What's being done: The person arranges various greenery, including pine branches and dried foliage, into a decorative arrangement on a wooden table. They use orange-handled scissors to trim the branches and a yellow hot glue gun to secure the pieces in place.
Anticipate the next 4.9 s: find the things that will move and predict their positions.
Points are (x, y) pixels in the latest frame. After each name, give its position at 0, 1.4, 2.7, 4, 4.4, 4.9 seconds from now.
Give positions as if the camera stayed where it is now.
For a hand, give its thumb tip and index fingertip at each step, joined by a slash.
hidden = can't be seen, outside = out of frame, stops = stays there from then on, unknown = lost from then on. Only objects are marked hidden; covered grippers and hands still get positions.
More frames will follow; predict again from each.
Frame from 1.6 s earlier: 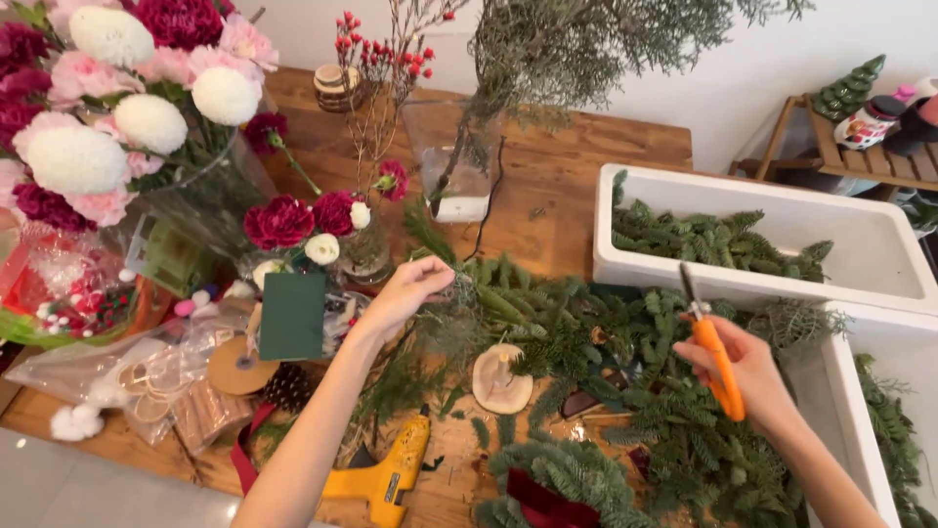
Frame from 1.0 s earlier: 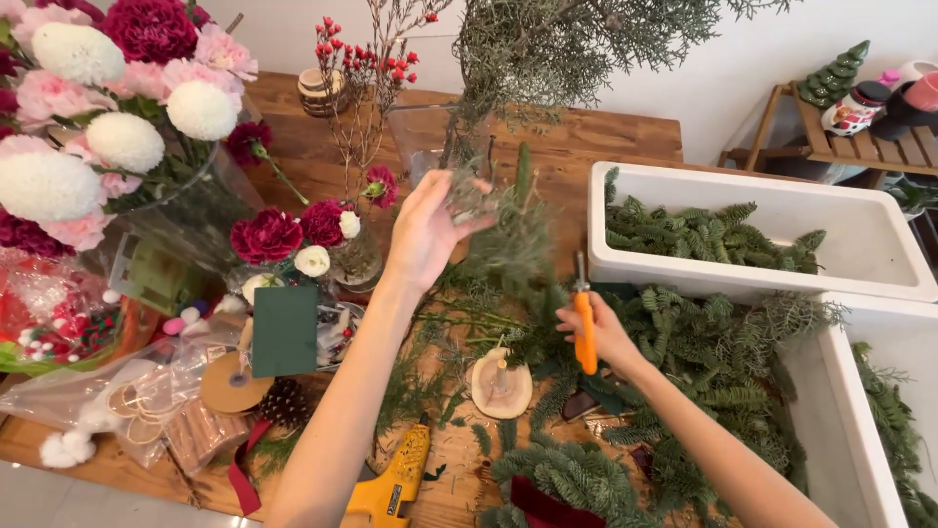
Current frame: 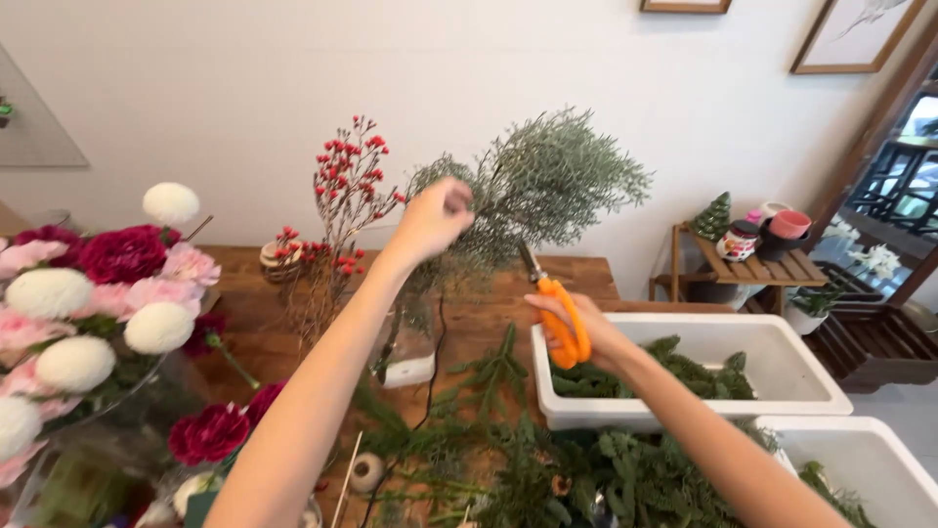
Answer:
orange-handled scissors: (555, 311) (496, 270) (495, 245) (586, 332) (579, 348) (661, 364)
large cypress branch with cones: (513, 198) (523, 187) (507, 196) (506, 211) (497, 216) (473, 87)
bushy grey-green cypress cutting: hidden (489, 91) (514, 120) (412, 106) (532, 189) (490, 47)
left hand: (478, 220)/(474, 197) (499, 165)/(487, 154) (495, 167)/(466, 168) (444, 163)/(416, 142) (485, 231)/(490, 196) (427, 115)/(437, 73)
right hand: (530, 299)/(532, 305) (467, 260)/(468, 272) (491, 217)/(466, 238) (555, 328)/(557, 341) (538, 350)/(564, 361) (623, 351)/(647, 383)

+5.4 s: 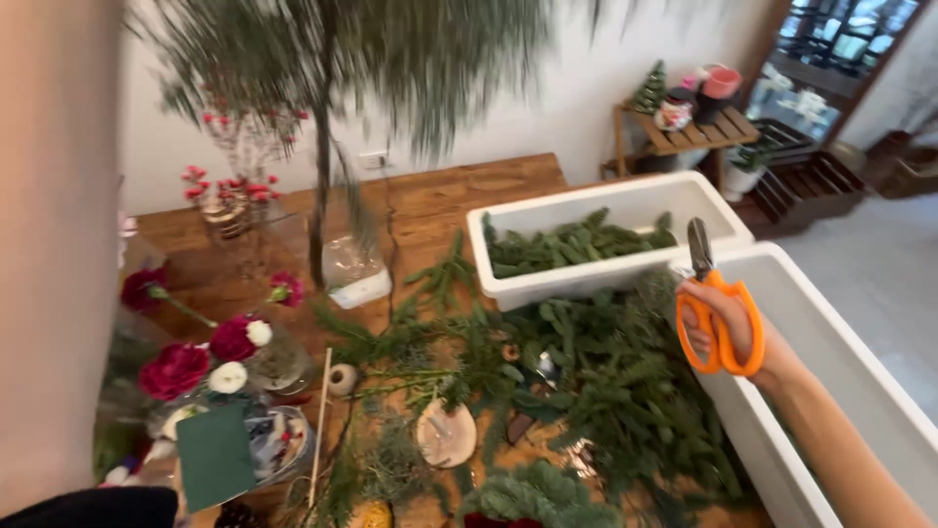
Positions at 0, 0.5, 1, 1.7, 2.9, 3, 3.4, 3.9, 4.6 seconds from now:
orange-handled scissors: (714, 308) outside outside hidden outside stops
large cypress branch with cones: (359, 51) (579, 371) (566, 400) stops
bushy grey-green cypress cutting: (540, 181) (682, 379) (673, 309) outside outside stops
small grey-green cypress sprig: hidden hidden hidden hidden (772, 496) (777, 498) outside outside outside
left hand: (398, 97)/(396, 86) (607, 322)/(606, 324) (639, 337)/(628, 280) outside outside outside outside outside outside
right hand: (681, 282)/(693, 318) (853, 518)/outside outside (707, 505)/(699, 482) outside/(772, 503) outside/(781, 507) outside outside outside

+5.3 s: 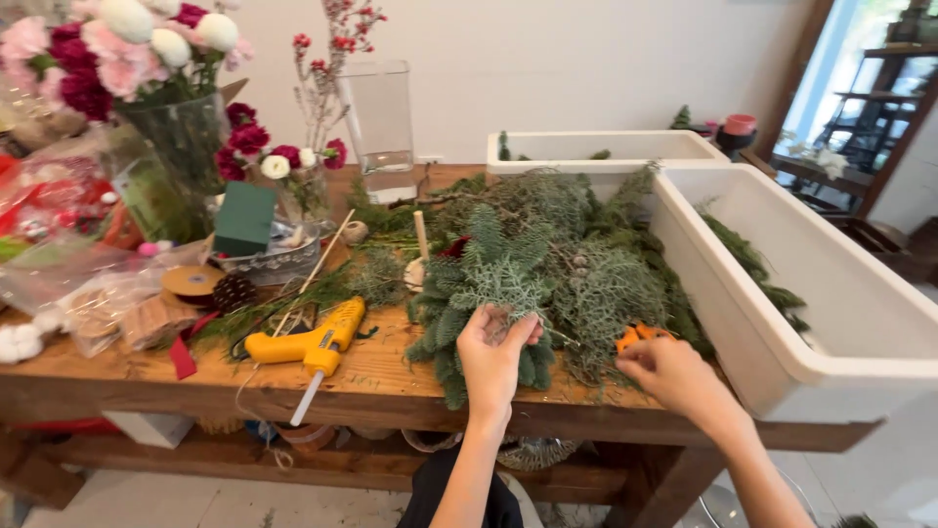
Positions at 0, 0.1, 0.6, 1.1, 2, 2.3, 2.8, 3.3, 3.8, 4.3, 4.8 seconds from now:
orange-handled scissors: (639, 342) (645, 351) (691, 373) (690, 409) (655, 333) (629, 323) (649, 325) stops
small grey-green cypress sprig: (506, 289) (517, 296) (582, 300) (615, 271) (538, 303) (396, 359) (436, 310) (435, 260) (528, 258) (613, 252) (550, 281)
left hand: (535, 319)/(520, 316) (548, 328)/(533, 324) (602, 329)/(593, 323) (627, 295)/(625, 290) (562, 321)/(559, 306) (423, 353)/(419, 351) (457, 324)/(442, 324) (450, 261)/(444, 249) (493, 257)/(499, 253) (522, 288)/(522, 262) (498, 300)/(487, 309)
right hand: (619, 365)/(616, 363) (661, 370)/(661, 347) (690, 382)/(690, 360) (691, 374)/(653, 404) (649, 337)/(661, 304) (619, 316)/(622, 301) (464, 301)/(458, 296) (521, 266)/(512, 260) (502, 270)/(500, 247) (585, 257)/(582, 242) (525, 279)/(525, 263)

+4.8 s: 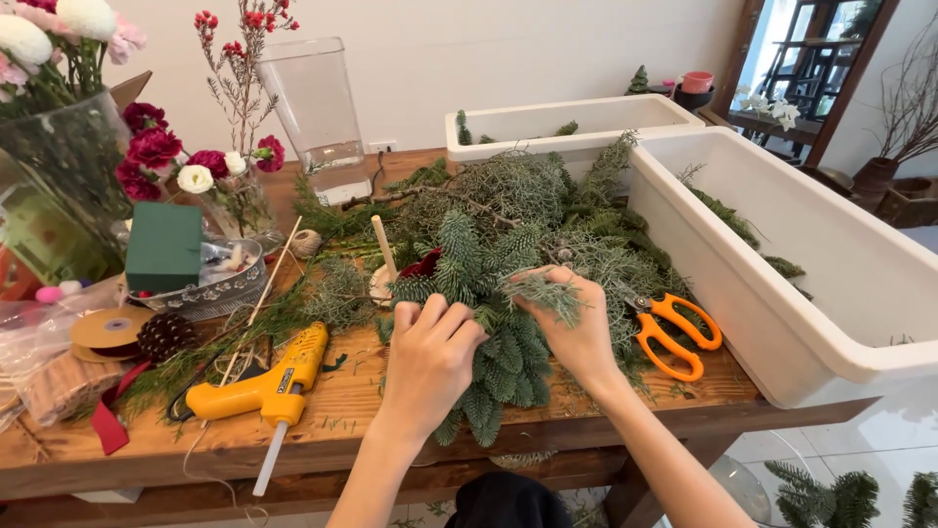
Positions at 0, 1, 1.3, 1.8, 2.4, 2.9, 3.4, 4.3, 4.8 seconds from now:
small grey-green cypress sprig: (545, 293) (505, 303) (511, 299) (508, 301) (525, 310) (533, 282) (517, 264) (511, 247) (503, 247)
miniature fir tree arrangement: (481, 315) (472, 317) (470, 321) (470, 321) (472, 327) (467, 330) (466, 333) (463, 321) (463, 321)
left hand: (488, 326)/(475, 339) (489, 328)/(481, 339) (502, 333)/(488, 331) (477, 275)/(461, 280) (529, 271)/(524, 251) (464, 283)/(466, 282) (479, 282)/(473, 282) (492, 242)/(498, 222) (365, 219)/(374, 211)
right hand: (515, 293)/(513, 275) (522, 316)/(512, 304) (516, 311)/(511, 306) (519, 310)/(508, 304) (508, 302)/(520, 296) (503, 295)/(506, 292) (498, 276)/(515, 270) (526, 295)/(504, 273) (516, 292)/(505, 273)

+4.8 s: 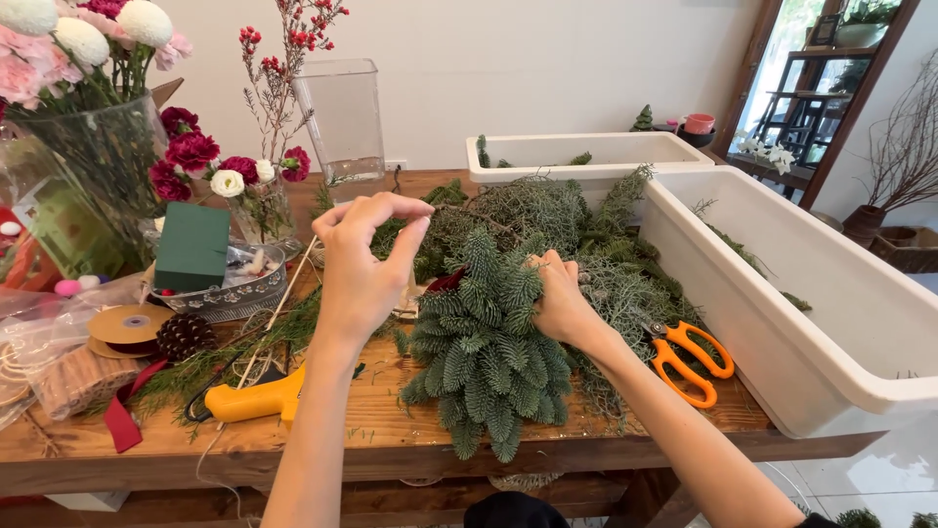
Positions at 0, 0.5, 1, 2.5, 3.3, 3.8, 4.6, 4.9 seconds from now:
orange-handled scissors: (684, 356) (684, 356) (676, 353) (692, 325) (693, 347) (693, 375) stops
small grey-green cypress sprig: hidden hidden hidden (832, 353) (715, 234) (684, 364) (563, 461) (566, 422)
left hand: (423, 225)/(432, 218) (427, 247)/(436, 239) (608, 294)/(630, 289) (797, 326)/(793, 325) (716, 234)/(707, 236) (664, 347)/(659, 347) (571, 451)/(567, 442) (485, 469)/(481, 449)
right hand: (538, 308)/(528, 289) (575, 279)/(563, 251) (671, 380)/(675, 345) (681, 349)/(699, 321) (682, 344)/(705, 330) (733, 337)/(711, 332) (571, 423)/(557, 409) (554, 375)/(548, 382)

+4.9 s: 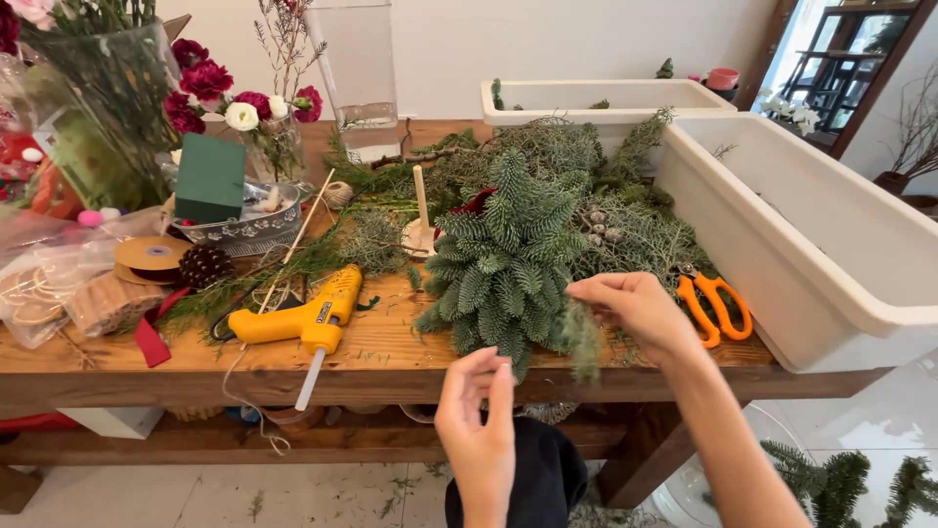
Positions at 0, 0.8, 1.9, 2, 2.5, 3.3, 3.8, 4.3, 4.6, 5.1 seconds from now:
orange-handled scissors: (709, 304) (709, 304) (768, 354) (756, 369) (744, 363) (702, 299) stops
small grey-green cypress sprig: (580, 337) (501, 364) (614, 330) (620, 326) (622, 331) (479, 290) (485, 274) (488, 267) (493, 266) (479, 286)
left hand: (504, 368)/(500, 353) (492, 342)/(490, 337) (607, 325)/(606, 323) (616, 317)/(617, 316) (633, 323)/(634, 324) (485, 284)/(486, 284) (487, 280)/(485, 282) (487, 276)/(485, 269) (490, 276)/(490, 268) (459, 296)/(445, 277)
right hand: (571, 293)/(565, 301) (508, 320)/(494, 321) (737, 345)/(718, 336) (724, 361)/(714, 363) (704, 371)/(701, 361) (624, 259)/(620, 243) (562, 231)/(551, 247) (550, 232)/(553, 254) (555, 241)/(575, 259) (604, 237)/(598, 224)

